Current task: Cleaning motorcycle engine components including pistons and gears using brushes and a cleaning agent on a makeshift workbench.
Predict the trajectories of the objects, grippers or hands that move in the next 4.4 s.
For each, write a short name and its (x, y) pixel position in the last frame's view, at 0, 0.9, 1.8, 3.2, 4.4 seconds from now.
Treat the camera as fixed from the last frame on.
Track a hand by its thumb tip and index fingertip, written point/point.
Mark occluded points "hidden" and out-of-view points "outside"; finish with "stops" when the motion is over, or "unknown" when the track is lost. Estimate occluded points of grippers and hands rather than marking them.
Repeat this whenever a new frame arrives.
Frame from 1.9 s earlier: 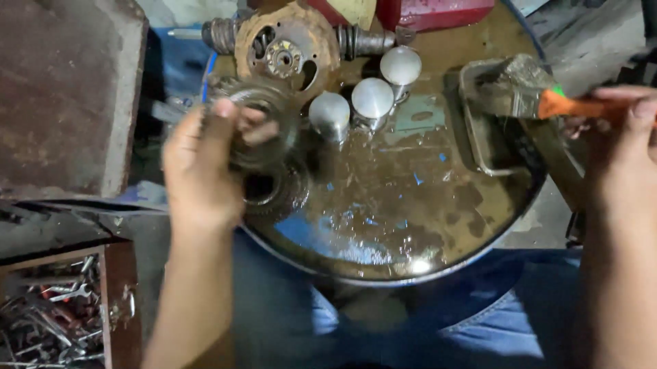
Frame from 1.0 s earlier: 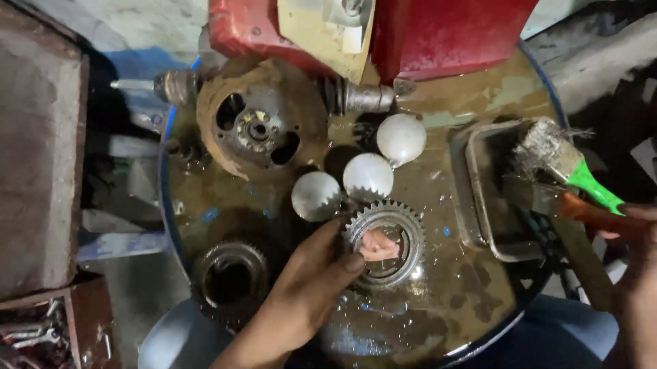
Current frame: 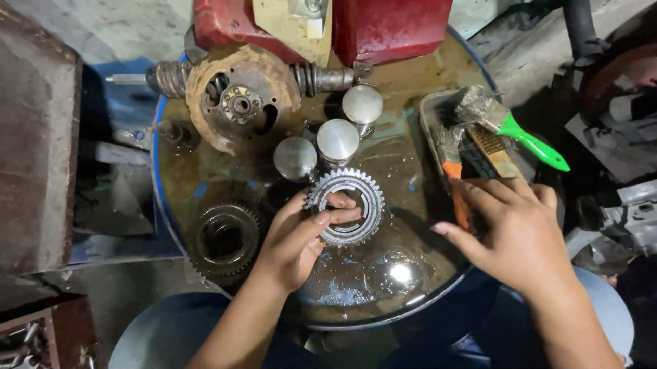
steel ring gear: (345, 207) (352, 224) (346, 217) (351, 212) (352, 209)
orange-handled paintbrush: (454, 176) (457, 186) (457, 186) (425, 220) (424, 229)
left hand: (326, 214)/(341, 206) (331, 237)/(347, 220) (323, 232)/(343, 214) (316, 212)/(334, 195) (322, 208)/(345, 196)
right hand: (441, 224)/(456, 188) (482, 177)/(497, 175) (477, 184)/(488, 174) (466, 221)/(438, 213) (443, 245)/(429, 228)

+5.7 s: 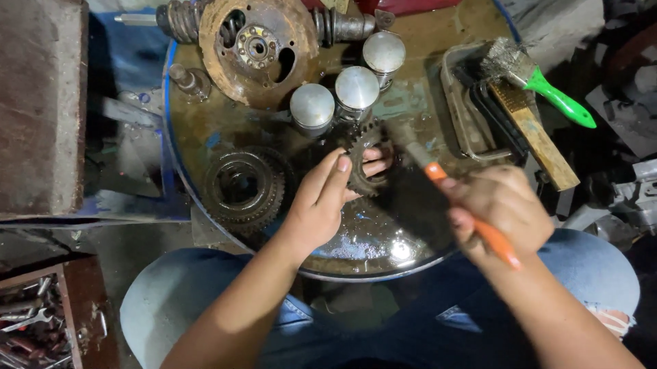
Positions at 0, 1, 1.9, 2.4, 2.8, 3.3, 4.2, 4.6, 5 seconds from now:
steel ring gear: (371, 159) (379, 168) (387, 169) (353, 188) (349, 179) (352, 177) (355, 148) (346, 152) (353, 164)
orange-handled paintbrush: (443, 181) (487, 142) (480, 138) stops
small black scrubbing brush: (500, 121) (500, 121) (500, 121) (500, 121) (500, 121) (501, 103) (411, 130) (390, 106) (382, 107)
left hand: (345, 159)/(374, 151) (344, 154)/(367, 152) (348, 156)/(363, 137) (312, 150)/(359, 142) (301, 140)/(368, 125) (308, 139)/(374, 125) (307, 108)/(379, 94) (316, 122)/(369, 104) (330, 133)/(379, 116)
right hand: (456, 211)/(449, 198) (481, 152)/(493, 147) (418, 181)/(424, 175) (373, 228)/(375, 220) (510, 124)/(526, 121) (497, 134)/(510, 123) (480, 155)/(481, 140) (415, 157)/(418, 140) (401, 151)/(427, 152)

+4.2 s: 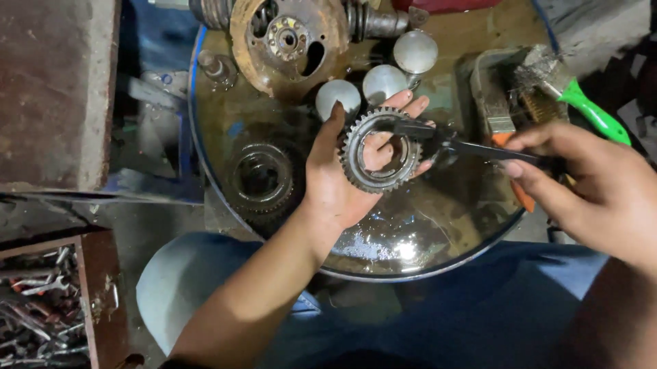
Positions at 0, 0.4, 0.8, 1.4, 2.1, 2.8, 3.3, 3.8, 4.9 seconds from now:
steel ring gear: (381, 150) (371, 153) (378, 165) (383, 171) (382, 174) (377, 166) (375, 147) (376, 151) (375, 162)
small black scrubbing brush: (472, 149) (439, 142) (436, 143) (431, 148) (444, 129) (440, 138) (416, 143) (415, 143) (490, 133)
left hand: (337, 106)/(410, 96) (346, 121)/(399, 105) (358, 132)/(408, 118) (369, 146)/(409, 130) (370, 144)/(412, 130) (367, 139)/(401, 122) (376, 149)/(388, 110) (376, 150)/(387, 112) (367, 142)/(388, 114)
right hand: (509, 166)/(511, 150) (442, 162)/(446, 146) (428, 156)/(454, 159) (415, 166)/(448, 163) (430, 150)/(457, 148) (421, 154)/(446, 149) (409, 153)/(432, 155) (404, 151)/(426, 155) (492, 117)/(486, 153)

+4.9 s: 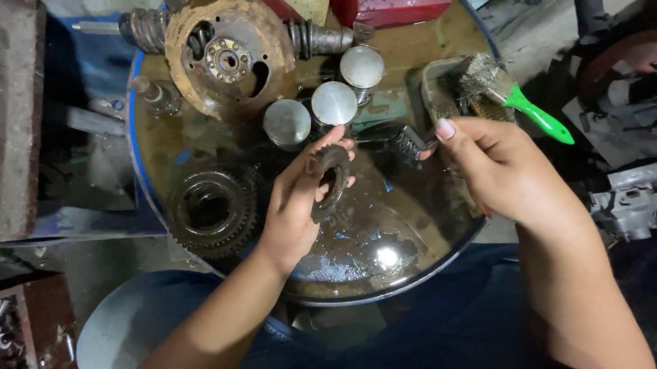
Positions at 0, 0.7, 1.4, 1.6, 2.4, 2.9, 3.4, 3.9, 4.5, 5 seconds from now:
steel ring gear: (328, 181) (330, 184) (331, 184) (330, 185) (327, 182) (332, 187) (344, 192) stops
small black scrubbing brush: (436, 146) (501, 117) (489, 128) (485, 126) (427, 175) (402, 176) (377, 191) (390, 162) (388, 158) (367, 181)
left hand: (316, 163)/(339, 130) (314, 160)/(339, 133) (312, 161)/(338, 134) (312, 160)/(338, 134) (303, 154)/(342, 132) (303, 153)/(354, 138) (323, 163)/(371, 148) (330, 167)/(369, 149) stops
right hand: (440, 128)/(439, 164) (515, 128)/(511, 111) (496, 157)/(506, 131) (504, 146)/(511, 134) (460, 176)/(458, 175) (415, 186)/(410, 174) (381, 202)/(372, 187) (379, 183)/(393, 171) (378, 178)/(388, 168) (368, 191)/(391, 183)

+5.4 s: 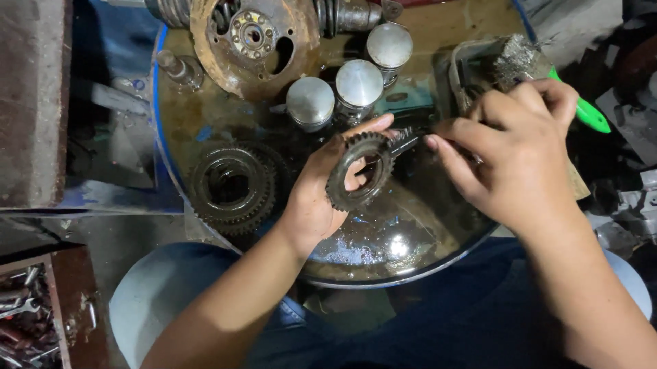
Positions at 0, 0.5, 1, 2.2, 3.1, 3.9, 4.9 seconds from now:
steel ring gear: (360, 171) (351, 160) (348, 161) (349, 160) (357, 156) stops
small black scrubbing brush: (427, 133) (398, 156) (394, 162) (384, 174) (399, 148) (393, 156) (382, 165)
left hand: (340, 145)/(386, 122) (339, 150)/(368, 114) (326, 144)/(366, 111) (329, 141)/(370, 107) (360, 157)/(380, 118) (356, 154)/(379, 117) (357, 151)/(379, 120)
right hand: (426, 141)/(444, 140) (390, 173)/(412, 164) (385, 181)/(407, 169) (378, 188)/(402, 179) (393, 154)/(413, 153) (388, 159)/(406, 160) (382, 170)/(395, 167)

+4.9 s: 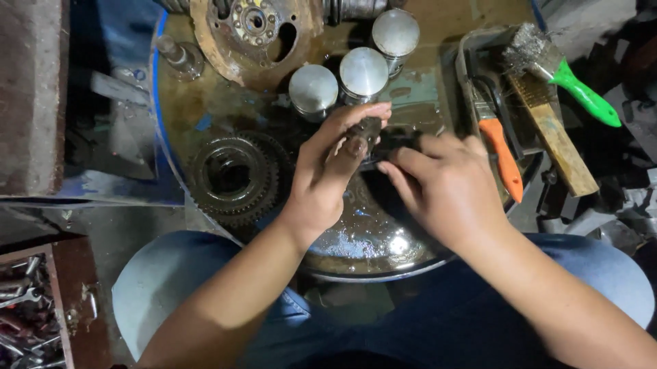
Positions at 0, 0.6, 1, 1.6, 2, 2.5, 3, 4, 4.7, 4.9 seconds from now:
steel ring gear: (359, 145) (359, 145) (359, 145) (357, 148) (358, 150) (362, 154) (366, 160) (367, 167) (364, 159) (358, 150)
small black scrubbing brush: (385, 158) (379, 174) (380, 174) (392, 157) (400, 143) (397, 155) (412, 139) (414, 139) (411, 140) (405, 154)
left hand: (360, 141)/(384, 110) (361, 143)/(382, 111) (353, 138)/(380, 113) (351, 137)/(376, 111) (357, 138)/(382, 110) (351, 136)/(384, 109) (357, 132)/(397, 112) (340, 136)/(403, 116) (340, 137)/(387, 107) (359, 143)/(376, 102)
right hand: (385, 163)/(399, 160) (381, 175)/(390, 172) (382, 179)/(392, 172) (387, 166)/(402, 161) (394, 147)/(414, 145) (393, 160)/(408, 154) (408, 144)/(428, 145) (409, 151)/(421, 150) (410, 147)/(418, 148) (399, 164)/(409, 161)

